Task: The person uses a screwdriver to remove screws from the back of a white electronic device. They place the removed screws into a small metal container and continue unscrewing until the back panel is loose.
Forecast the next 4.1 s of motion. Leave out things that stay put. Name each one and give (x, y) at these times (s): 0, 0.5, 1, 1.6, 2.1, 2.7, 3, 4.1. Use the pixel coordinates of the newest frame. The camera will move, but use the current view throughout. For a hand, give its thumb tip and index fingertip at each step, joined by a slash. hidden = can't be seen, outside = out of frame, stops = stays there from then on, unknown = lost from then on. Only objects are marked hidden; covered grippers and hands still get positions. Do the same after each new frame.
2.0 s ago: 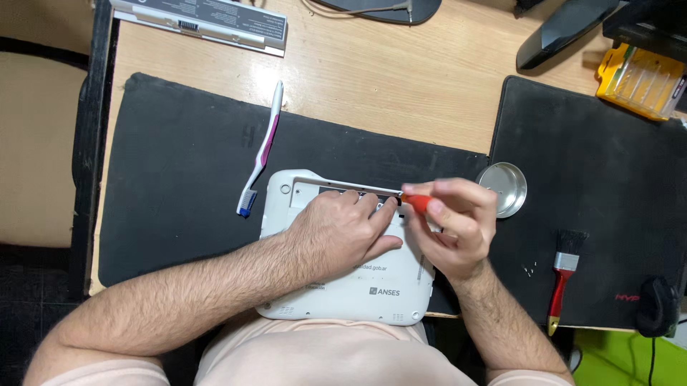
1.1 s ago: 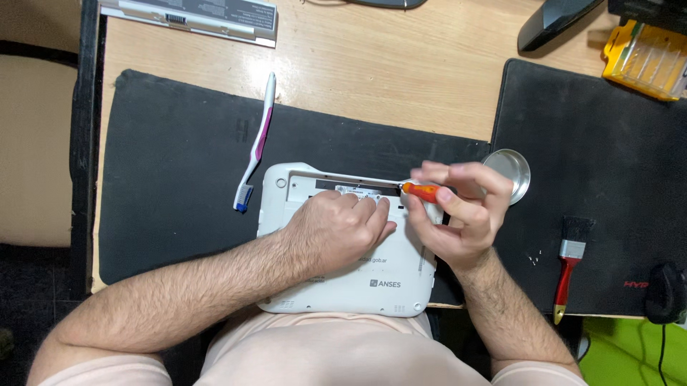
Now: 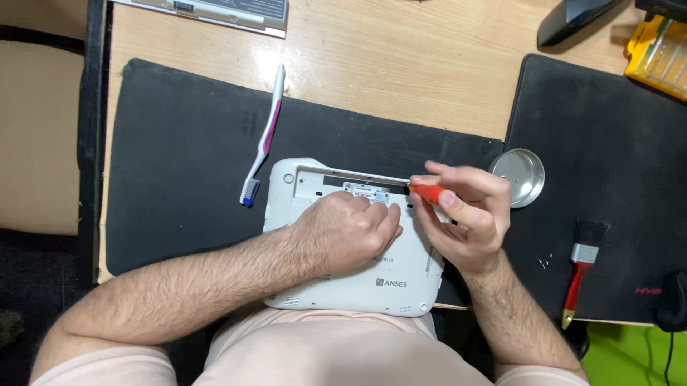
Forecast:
orange and red screwdriver: (428, 193) (431, 193) (407, 181) (400, 185) (391, 185) (385, 184) (386, 186) (392, 191)
left hand: (393, 223)/(392, 209) (386, 231)/(382, 219) (358, 225)/(350, 203) (355, 223)/(334, 206) (335, 205)/(316, 201) (335, 189)/(332, 183) (335, 190)/(332, 189) (339, 192)/(340, 189)
right hand: (419, 191)/(442, 193) (413, 190)/(445, 192) (394, 185)/(439, 170) (387, 190)/(422, 181) (380, 189)/(422, 170) (372, 190)/(417, 167) (372, 194)/(416, 174) (379, 200)/(433, 189)

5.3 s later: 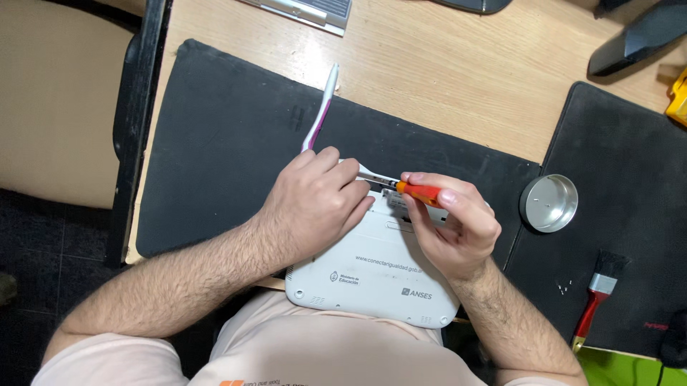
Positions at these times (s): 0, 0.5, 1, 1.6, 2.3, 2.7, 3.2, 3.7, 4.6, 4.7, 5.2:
orange and red screwdriver: (416, 192) (404, 190) (397, 189) (389, 190) (390, 191) (405, 197) (394, 193) (398, 197) (396, 193) (397, 191) (431, 186)
left hand: (373, 191)/(362, 188) (367, 204)/(357, 193) (371, 208)/(369, 188) (372, 208)/(368, 186) (393, 186)/(388, 179) (395, 196)/(391, 191) (391, 191)/(383, 179) (393, 189)/(393, 181) (393, 189)/(394, 179) (392, 188)/(398, 177) (384, 206)/(370, 177)
right hand: (404, 196)/(442, 195) (396, 192)/(424, 191) (389, 194)/(413, 191) (380, 192)/(387, 191) (388, 200)/(394, 195) (385, 199)/(389, 202) (388, 201)/(400, 198) (391, 203)/(404, 200) (396, 196)/(402, 197) (395, 196)/(403, 193) (418, 191)/(461, 179)

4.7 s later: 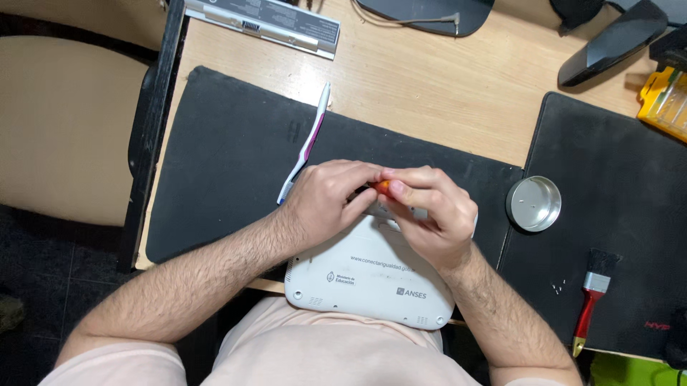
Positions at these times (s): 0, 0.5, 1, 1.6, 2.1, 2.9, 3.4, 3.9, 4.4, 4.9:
orange and red screwdriver: (383, 187) (414, 182) (437, 193) (433, 196) (448, 201) (441, 207) (435, 201) (431, 201) (430, 200) (423, 196)
left hand: (381, 189)/(386, 179) (376, 207)/(362, 180) (381, 218)/(367, 188) (389, 221)/(370, 198) (395, 206)/(391, 192) (392, 204)/(386, 200) (397, 215)/(382, 203) (399, 221)/(386, 203) (405, 229)/(392, 197) (405, 228)/(392, 196)
right hand: (382, 192)/(388, 188) (404, 187)/(438, 172) (433, 197)/(469, 182) (429, 202)/(459, 191) (448, 208)/(490, 196) (436, 216)/(485, 209) (428, 208)/(472, 204) (424, 204)/(461, 203) (422, 203)/(458, 200) (412, 203)/(441, 195)

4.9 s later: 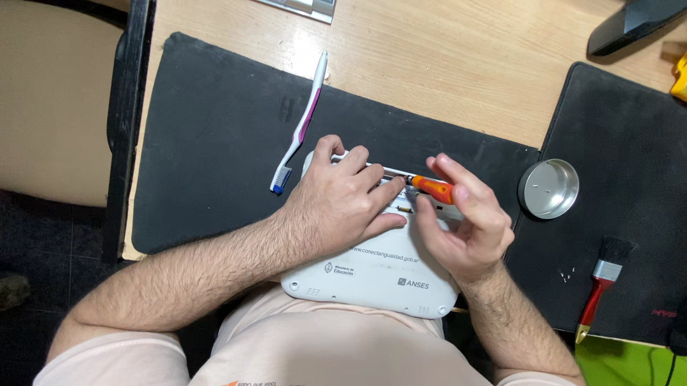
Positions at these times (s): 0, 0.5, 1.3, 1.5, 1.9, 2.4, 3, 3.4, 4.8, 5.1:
orange and red screwdriver: (430, 188) (427, 186) (428, 188) (432, 188) (434, 193) (435, 189) (435, 188) (480, 198) (468, 202) (468, 203)
left hand: (409, 219)/(396, 183) (398, 204)/(391, 183) (436, 200)/(433, 181) (423, 191)/(426, 181) (417, 189)/(418, 186) (421, 187)/(427, 184) (401, 179)/(432, 142) (392, 204)/(380, 205) (410, 204)/(399, 199) (411, 211)/(404, 193)
right hand: (418, 194)/(451, 189) (415, 190)/(442, 184) (423, 192)/(440, 191) (434, 193)/(445, 183) (422, 195)/(440, 178) (427, 190)/(442, 186) (423, 193)/(445, 180) (484, 201)/(499, 178) (480, 209)/(495, 194) (479, 212)/(495, 195)

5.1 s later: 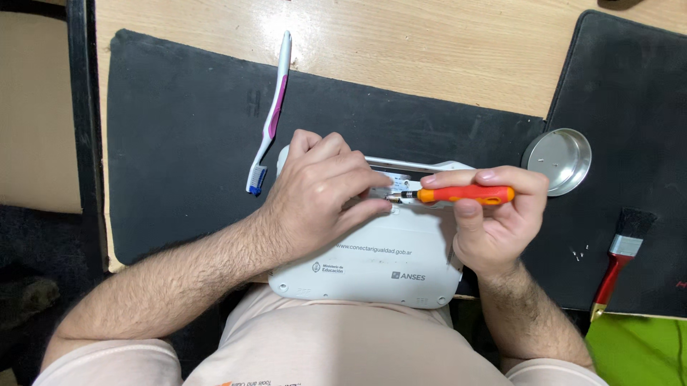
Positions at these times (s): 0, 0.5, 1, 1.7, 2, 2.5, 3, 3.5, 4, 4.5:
orange and red screwdriver: (455, 194) (547, 180) (520, 184) (514, 198) (516, 197) (503, 195) (501, 194) (498, 194) (495, 194) (489, 194)
tiny silver screw: (385, 197) (460, 183) (445, 184) (452, 184) (451, 184) (451, 185) (451, 185) (451, 185) hidden hidden
left hand: (396, 204)/(386, 185) (402, 234)/(391, 220) (418, 253)/(413, 250) (437, 251)/(451, 211) (442, 262)/(449, 211) (445, 264)/(447, 211) (447, 260)/(445, 211) (444, 260)/(445, 212) (435, 265)/(438, 222) (435, 267)/(438, 222)
right hand: (467, 204)/(486, 182) (568, 184)/(583, 163) (505, 180)/(555, 165) (497, 196)/(550, 177) (501, 193)/(554, 177) (486, 189)/(532, 175) (483, 189)/(527, 174) (479, 188)/(521, 173) (469, 183)/(503, 183) (492, 190)/(524, 199)

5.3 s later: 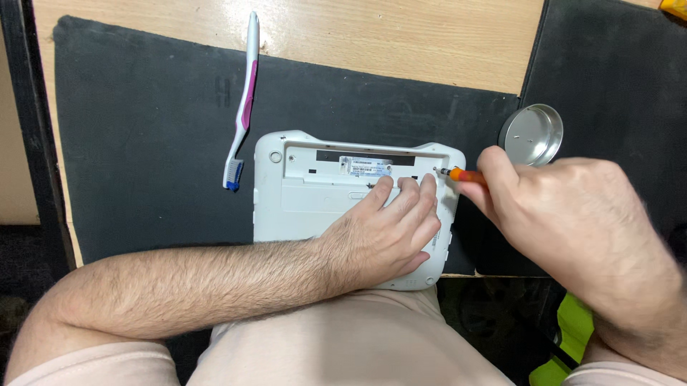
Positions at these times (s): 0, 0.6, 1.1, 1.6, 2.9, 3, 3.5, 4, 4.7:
orange and red screwdriver: (468, 176) (469, 175) (471, 174) (456, 172) (449, 171) (460, 169) (428, 165) (415, 174) (424, 161)
left hand: (426, 250)/(423, 205) (427, 251)/(423, 207) (426, 252)/(422, 207) (426, 253)/(423, 207) (428, 250)/(424, 206) (429, 254)/(427, 203) (394, 240)/(399, 225) (353, 239)/(355, 225) (353, 249)/(347, 238)
right hand: (463, 181)/(517, 192) (466, 180)/(516, 192) (475, 174)/(502, 171) (459, 173)/(506, 191) (484, 176)/(483, 185) (467, 168)/(489, 175) (409, 170)/(421, 156) (391, 173)/(414, 163) (398, 172)/(428, 150)

